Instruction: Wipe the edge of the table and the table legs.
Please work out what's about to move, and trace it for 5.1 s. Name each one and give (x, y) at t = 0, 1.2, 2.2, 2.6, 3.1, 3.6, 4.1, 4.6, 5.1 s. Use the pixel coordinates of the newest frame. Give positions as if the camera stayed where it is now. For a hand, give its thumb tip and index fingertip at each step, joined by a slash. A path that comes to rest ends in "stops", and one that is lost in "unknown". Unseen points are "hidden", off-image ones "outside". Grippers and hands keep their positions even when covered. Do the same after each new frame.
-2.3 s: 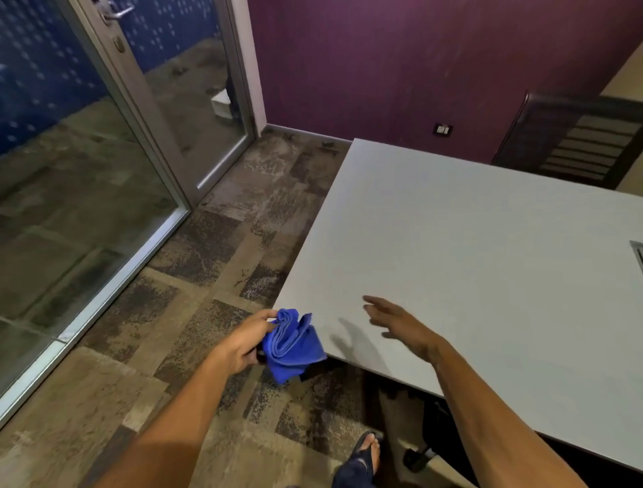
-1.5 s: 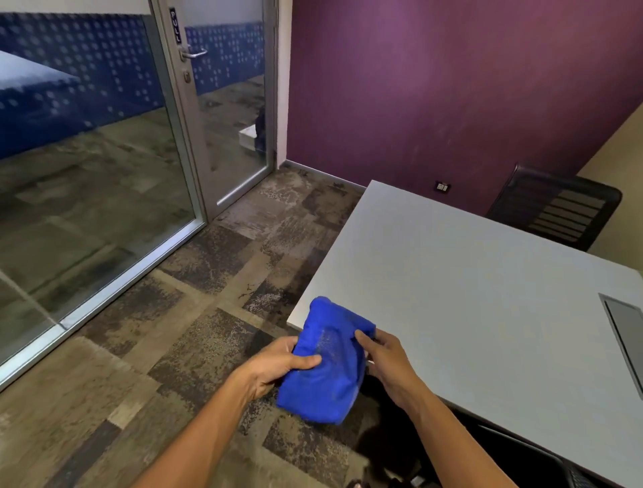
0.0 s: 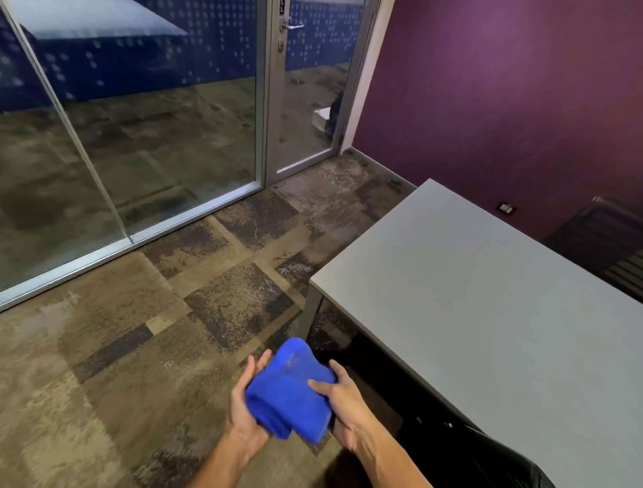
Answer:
blue microfiber towel: (289, 391) (278, 353) (300, 280) (309, 284) (352, 319) (360, 361) (324, 344) (295, 301) (307, 285)
left hand: (261, 357)/(285, 354) (281, 352)/(282, 343) (311, 289)/(312, 290) (324, 293)/(322, 293) (359, 337)/(359, 329) (350, 354)/(355, 349) (317, 339)/(320, 327) (295, 291)/(294, 295) (319, 297)/(310, 283)
right hand: (304, 394)/(325, 366) (370, 315)/(375, 301) (376, 315)/(382, 300) stops

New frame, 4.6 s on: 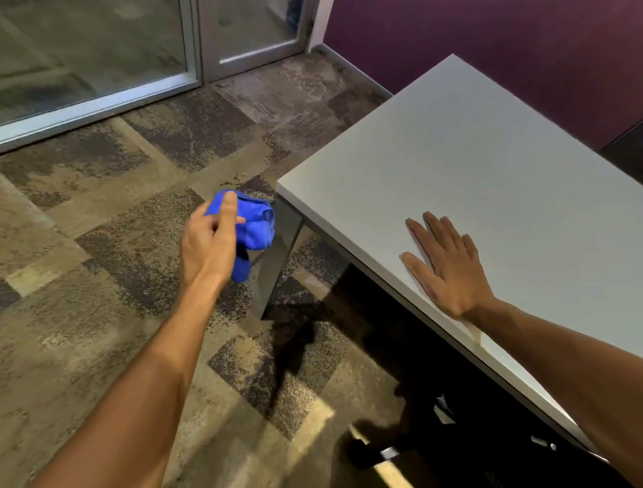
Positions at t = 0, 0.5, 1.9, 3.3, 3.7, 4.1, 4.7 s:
blue microfiber towel: (245, 226) (271, 195) (328, 363) hidden hidden outside outside
left hand: (245, 204)/(245, 216) (297, 218)/(277, 190) (310, 380)/(312, 339) unknown
right hand: (410, 251)/(410, 219) (410, 251)/(411, 218) (424, 257)/(426, 261) unknown

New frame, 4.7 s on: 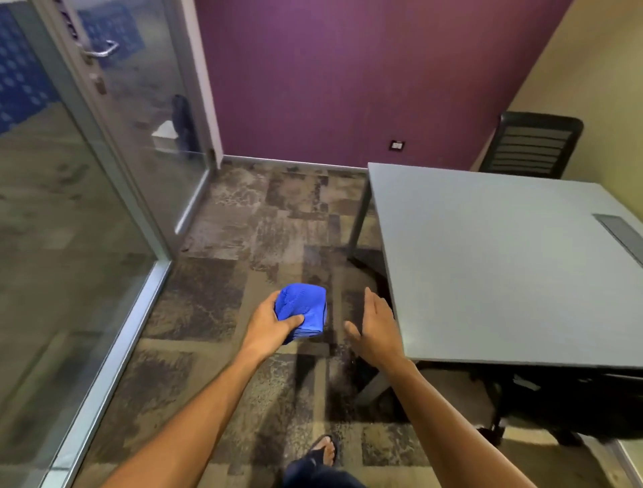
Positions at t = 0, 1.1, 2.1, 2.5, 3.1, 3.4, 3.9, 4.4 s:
blue microfiber towel: (302, 309) (326, 267) (371, 279) (387, 293) (395, 336) (397, 357) (385, 368) (372, 275)
left hand: (301, 319)/(296, 297) (323, 270)/(324, 258) (364, 286)/(362, 277) (382, 309)/(388, 299) (387, 351)/(396, 342) (385, 371)/(398, 350) (366, 370)/(389, 349) (369, 281)/(368, 266)
right hand: (347, 320)/(371, 289) (400, 331)/(420, 341) (447, 334)/(456, 325) stops

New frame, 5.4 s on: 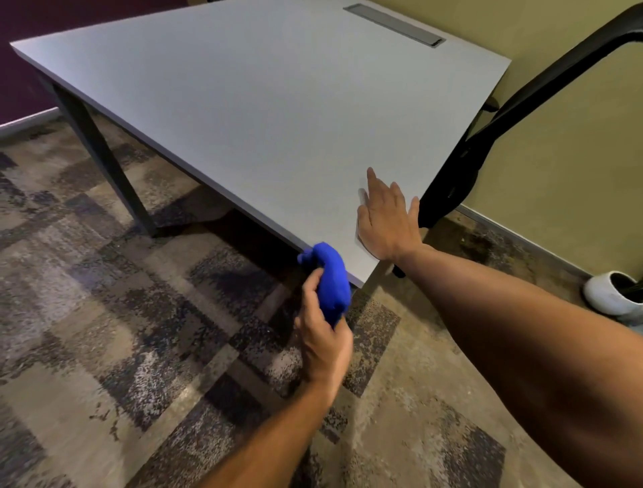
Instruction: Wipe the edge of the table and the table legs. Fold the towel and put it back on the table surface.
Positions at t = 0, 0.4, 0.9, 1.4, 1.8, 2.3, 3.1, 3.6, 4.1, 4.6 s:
blue microfiber towel: (330, 280) (365, 331) (202, 198) (244, 205) (307, 251) (379, 310) (361, 381) (437, 384) outside outside
left hand: (336, 312)/(323, 269) (347, 363)/(350, 310) (213, 221)/(186, 196) (257, 233)/(231, 202) (317, 284)/(294, 246) (377, 357)/(377, 302) (356, 412)/(344, 349) (442, 425)/(391, 350) outside/(609, 298) (642, 119)/(578, 98)
right hand: (366, 205)/(375, 172) (365, 206)/(373, 172) (368, 207)/(363, 184) (366, 205)/(364, 186) (366, 205)/(363, 185) (362, 217)/(362, 190) (435, 327)/(433, 278) (514, 381)/(484, 309) outside outside

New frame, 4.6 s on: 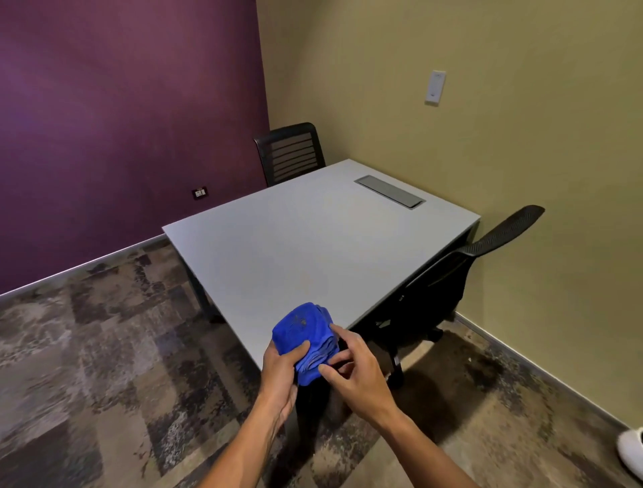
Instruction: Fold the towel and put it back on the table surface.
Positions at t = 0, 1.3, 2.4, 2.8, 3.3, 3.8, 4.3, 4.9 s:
blue microfiber towel: (306, 340) (336, 234) (272, 215) (279, 212) (284, 208) (267, 211) (257, 219) (234, 231)
left hand: (309, 345)/(303, 330) (314, 235)/(301, 226) (273, 202)/(270, 214) (270, 203)/(265, 208) (274, 186)/(264, 190) (252, 209)/(234, 210) (235, 226)/(220, 226) (216, 233)/(211, 228)
right hand: (319, 367)/(327, 326) (349, 197)/(346, 207) (272, 223)/(263, 219) (294, 203)/(291, 206) (296, 191)/(286, 207) (282, 195)/(277, 186) (274, 206)/(271, 195) (252, 220)/(245, 218)

